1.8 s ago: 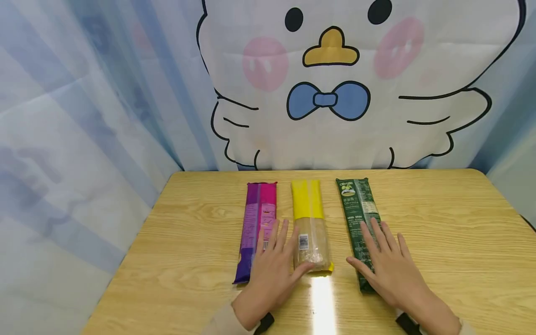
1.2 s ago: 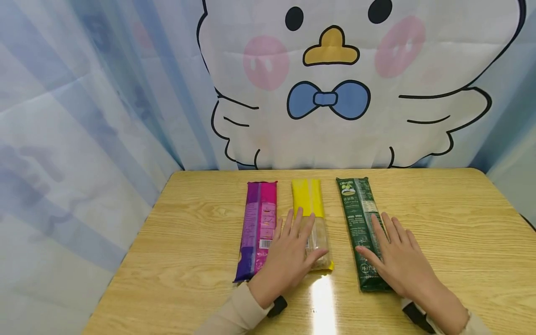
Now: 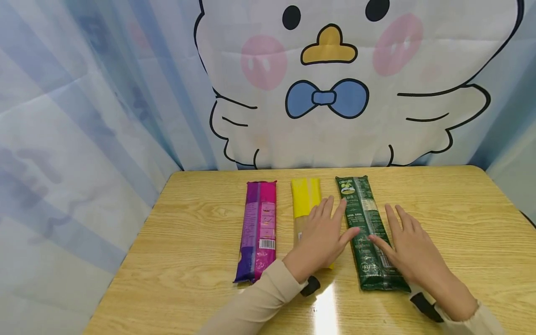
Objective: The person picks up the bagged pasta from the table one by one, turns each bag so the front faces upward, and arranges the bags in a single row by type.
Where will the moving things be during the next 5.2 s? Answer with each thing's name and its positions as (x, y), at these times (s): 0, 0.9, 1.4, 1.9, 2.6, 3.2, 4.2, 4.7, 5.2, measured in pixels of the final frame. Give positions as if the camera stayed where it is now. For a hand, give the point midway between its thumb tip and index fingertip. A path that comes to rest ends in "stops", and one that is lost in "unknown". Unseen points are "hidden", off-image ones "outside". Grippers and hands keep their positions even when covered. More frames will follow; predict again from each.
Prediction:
left hand: (352, 212) (357, 201) (357, 200) (357, 205) (356, 206) (355, 206) (356, 203) (357, 196) (358, 197)
right hand: (378, 220) (381, 219) (380, 222) (378, 227) (376, 231) (378, 231) (374, 226) stops

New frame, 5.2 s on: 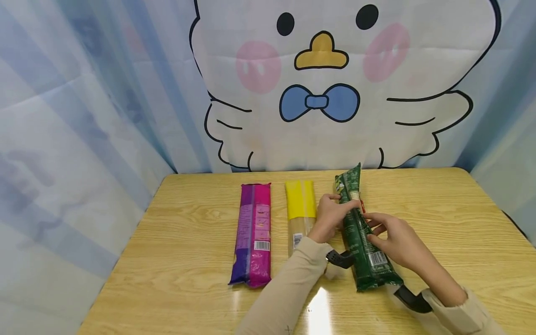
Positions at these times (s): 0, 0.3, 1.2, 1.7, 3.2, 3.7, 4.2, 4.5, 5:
green and red Olivoila spaghetti bag: (361, 224) (362, 224) (362, 222) (365, 223) (369, 216) (369, 217) (367, 219) (366, 220) (362, 218)
left hand: (350, 198) (350, 199) (350, 197) (351, 197) (354, 190) (361, 191) (360, 193) (359, 195) (354, 193)
right hand: (364, 227) (364, 229) (371, 221) (371, 223) (375, 216) (373, 217) (370, 219) stops

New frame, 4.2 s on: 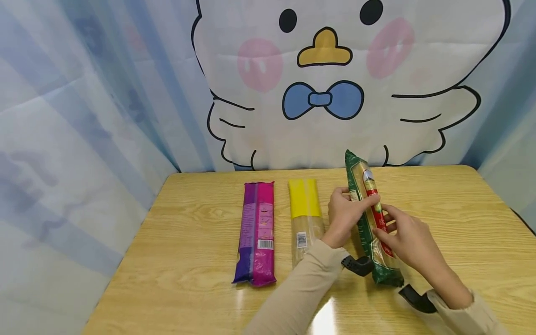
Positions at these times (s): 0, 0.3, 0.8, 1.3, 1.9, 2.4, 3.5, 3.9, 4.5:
left hand: (364, 192) (364, 194) (358, 191) (359, 188) (361, 189) (361, 190) (358, 194) (357, 200) (357, 203)
right hand: (375, 218) (375, 219) (372, 217) (380, 209) (385, 210) (388, 207) (386, 211) (385, 215) (386, 221)

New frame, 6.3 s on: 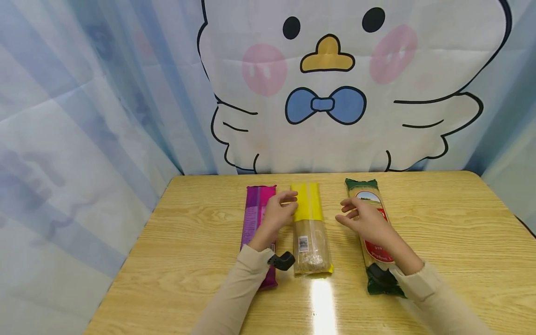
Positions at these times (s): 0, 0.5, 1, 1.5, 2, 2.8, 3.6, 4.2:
yellow and clear spaghetti bag: (310, 227) (310, 227) (310, 227) (310, 227) (309, 226) (309, 226) (310, 220) (311, 216)
left hand: (299, 198) (294, 202) (295, 204) (296, 206) (299, 210) (298, 209) (303, 201) (306, 194)
right hand: (337, 210) (328, 216) (322, 218) (320, 224) (319, 224) (319, 222) (319, 214) (318, 212)

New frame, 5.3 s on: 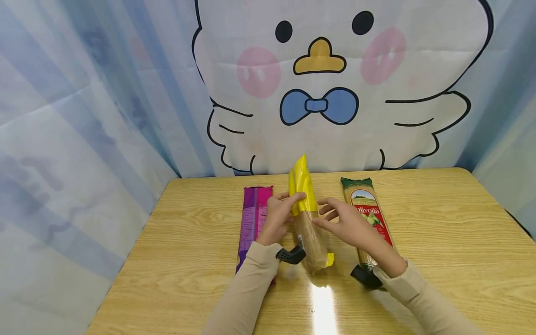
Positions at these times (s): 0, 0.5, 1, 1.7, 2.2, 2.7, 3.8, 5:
left hand: (302, 192) (301, 190) (301, 190) (297, 188) (296, 184) (298, 187) (290, 186) (291, 185)

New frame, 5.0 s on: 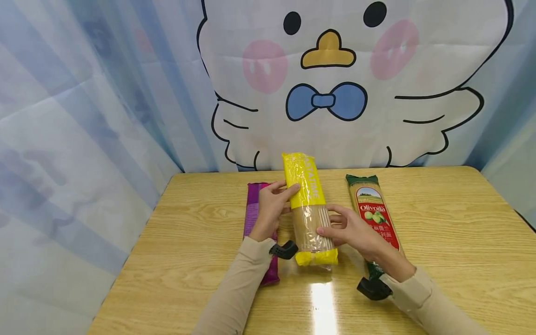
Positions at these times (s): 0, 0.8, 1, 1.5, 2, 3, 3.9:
yellow and clear spaghetti bag: (308, 208) (308, 210) (309, 210) (311, 212) (313, 217) (317, 222) (315, 222)
left hand: (297, 182) (296, 185) (298, 185) (298, 188) (301, 194) (305, 202) (291, 194)
right hand: (319, 218) (323, 218) (323, 218) (323, 220) (325, 223) (326, 228) (320, 221)

